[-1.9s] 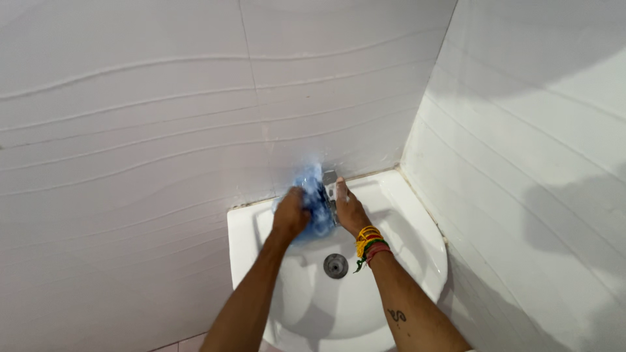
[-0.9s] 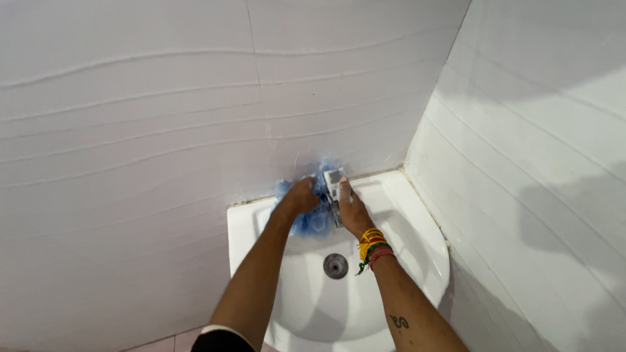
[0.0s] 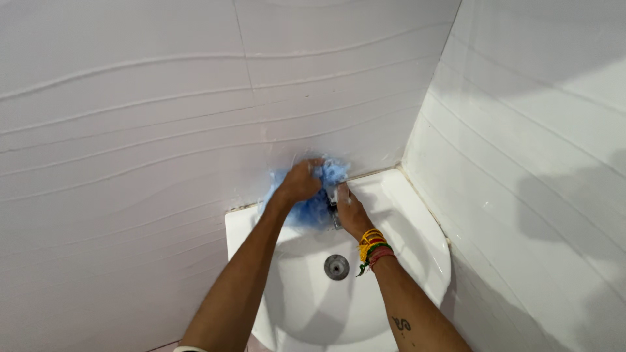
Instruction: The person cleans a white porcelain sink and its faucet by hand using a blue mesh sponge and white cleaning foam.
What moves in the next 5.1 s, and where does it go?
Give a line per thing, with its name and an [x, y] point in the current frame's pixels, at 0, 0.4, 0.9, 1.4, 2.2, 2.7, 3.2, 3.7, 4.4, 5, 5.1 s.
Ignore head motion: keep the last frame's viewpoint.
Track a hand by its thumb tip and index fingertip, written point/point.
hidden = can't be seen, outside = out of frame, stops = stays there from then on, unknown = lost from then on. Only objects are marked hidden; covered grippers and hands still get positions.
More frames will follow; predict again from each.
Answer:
blue mesh sponge: [313, 200] [315, 203] [318, 206] [333, 228] [338, 203] [339, 206] [346, 226] [332, 182] [331, 188] [334, 195] [334, 195]
left hand: [310, 184]/[318, 163] [306, 197]/[310, 174] [322, 209]/[304, 193] [306, 218]/[311, 223] [327, 185]/[324, 167] [330, 185]/[325, 165] [328, 185]/[316, 168] [317, 190]/[314, 177] stops
right hand: [342, 181]/[341, 184] [341, 179]/[341, 184] [352, 186]/[345, 196] [356, 226]/[354, 215] [338, 213]/[347, 190] [336, 224]/[339, 207] [357, 231]/[349, 218] [334, 189]/[325, 165] [336, 182]/[331, 163] [339, 187]/[337, 185] [339, 178]/[331, 180]

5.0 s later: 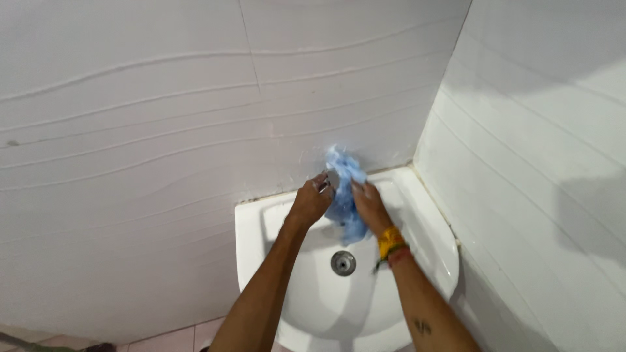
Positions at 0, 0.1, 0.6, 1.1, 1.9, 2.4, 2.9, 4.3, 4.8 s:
blue mesh sponge: [345, 194] [345, 194] [343, 196] [346, 195] [349, 224] [346, 225] [342, 228] [331, 226] [329, 255]
left hand: [331, 189]/[326, 174] [332, 189]/[326, 174] [332, 189]/[326, 176] [332, 185]/[328, 177] [334, 186]/[328, 180] [337, 183]/[329, 176] [348, 181]/[336, 185] [341, 181]/[331, 180] [341, 233]/[329, 209]
right hand: [350, 186]/[348, 183] [350, 176]/[343, 178] [345, 177]/[339, 176] [346, 175]/[339, 174] [361, 200]/[353, 188] [346, 201]/[351, 180] [341, 196]/[344, 183] [339, 204]/[336, 198] [350, 217]/[343, 219]

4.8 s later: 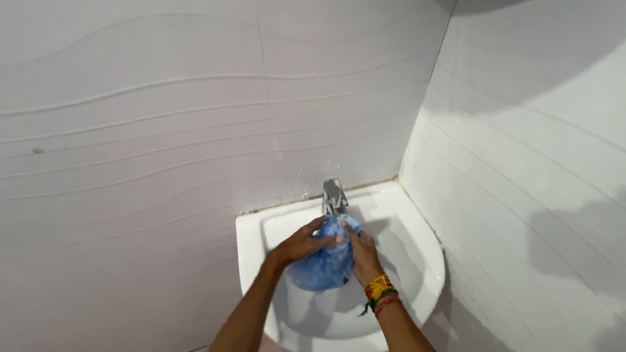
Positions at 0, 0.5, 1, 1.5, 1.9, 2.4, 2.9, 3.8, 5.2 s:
blue mesh sponge: [324, 258] [324, 247] [316, 189] [318, 191] [309, 184] [316, 205] [316, 201] [320, 185] [314, 204]
left hand: [335, 236]/[322, 215] [316, 243]/[317, 221] [321, 208]/[307, 185] [318, 204]/[315, 185] [301, 183]/[299, 172] [314, 214]/[313, 197] [317, 202]/[316, 190] [333, 187]/[312, 185] [321, 208]/[319, 202]
right hand: [343, 220]/[336, 223] [346, 229]/[348, 225] [343, 206]/[339, 206] [342, 210]/[340, 196] [341, 207]/[346, 184] [342, 211]/[344, 183] [344, 207]/[347, 181] [343, 209]/[345, 191] [343, 204]/[342, 179]

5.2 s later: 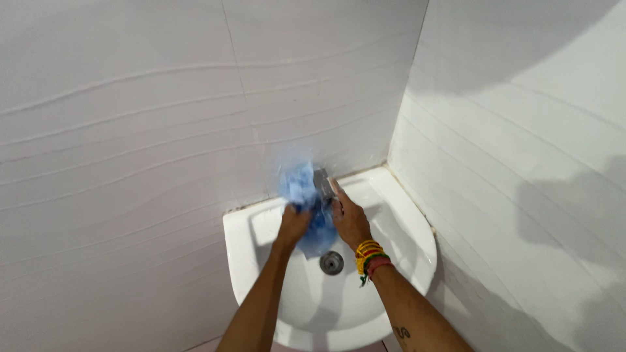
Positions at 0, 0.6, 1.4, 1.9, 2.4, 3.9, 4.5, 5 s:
blue mesh sponge: [307, 203] [316, 185] [312, 208] [317, 228] [363, 218] [331, 229] stops
left hand: [314, 207]/[312, 201] [316, 196]/[307, 181] [315, 209]/[303, 203] [320, 248]/[316, 227] [313, 216]/[323, 207] [316, 189]/[313, 172] [315, 182]/[313, 165] [315, 182]/[314, 163]
right hand: [335, 202]/[333, 177] [338, 207]/[331, 205] [337, 205]/[332, 203] [338, 212]/[329, 215] [375, 214]/[380, 207] [335, 224]/[340, 207] [329, 203]/[335, 190] [329, 205]/[330, 193]

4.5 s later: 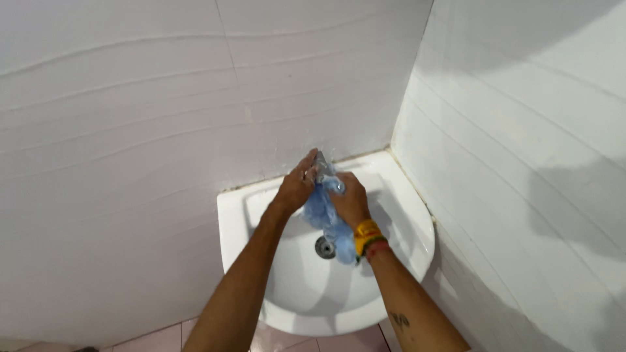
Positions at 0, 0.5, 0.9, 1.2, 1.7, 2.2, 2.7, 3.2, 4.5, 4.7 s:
blue mesh sponge: [329, 213] [329, 217] [336, 233] [330, 226] [331, 224] [326, 224] [324, 226] [356, 206] [368, 185] [359, 175]
left hand: [315, 168]/[314, 149] [315, 167]/[315, 147] [318, 171]/[319, 152] [317, 172]/[317, 153] [317, 169]/[319, 149] [316, 173]/[304, 155] [331, 180]/[325, 185] [336, 174]/[320, 178] [331, 174]/[306, 174] [330, 174]/[314, 182]
right hand: [329, 189]/[336, 176] [329, 191]/[331, 179] [338, 213]/[338, 197] [331, 198]/[334, 186] [333, 193]/[337, 186] [332, 184]/[340, 173] [332, 185]/[333, 179] [367, 191]/[369, 183] [383, 177]/[385, 158] [359, 171]/[366, 154]

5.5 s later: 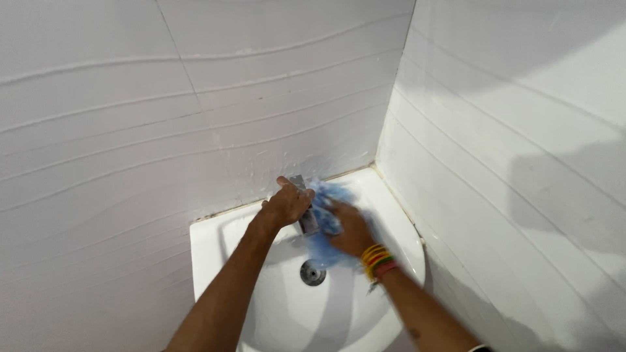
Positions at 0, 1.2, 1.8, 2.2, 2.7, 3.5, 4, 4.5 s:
blue mesh sponge: [329, 220] [322, 216] [351, 263] [313, 231] [336, 257] [331, 209] [353, 209] [284, 256]
left hand: [311, 190]/[281, 188] [308, 190]/[282, 180] [306, 186]/[291, 179] [301, 187]/[296, 178] [309, 191]/[288, 182] [307, 194]/[306, 199] [302, 192]/[299, 197] [298, 190]/[297, 197]
right hand: [320, 235]/[328, 201] [321, 207]/[322, 206] [346, 255]/[346, 223] [303, 228]/[310, 201] [346, 256]/[329, 230] [331, 209]/[340, 190] [358, 209]/[365, 198] [314, 249]/[327, 228]

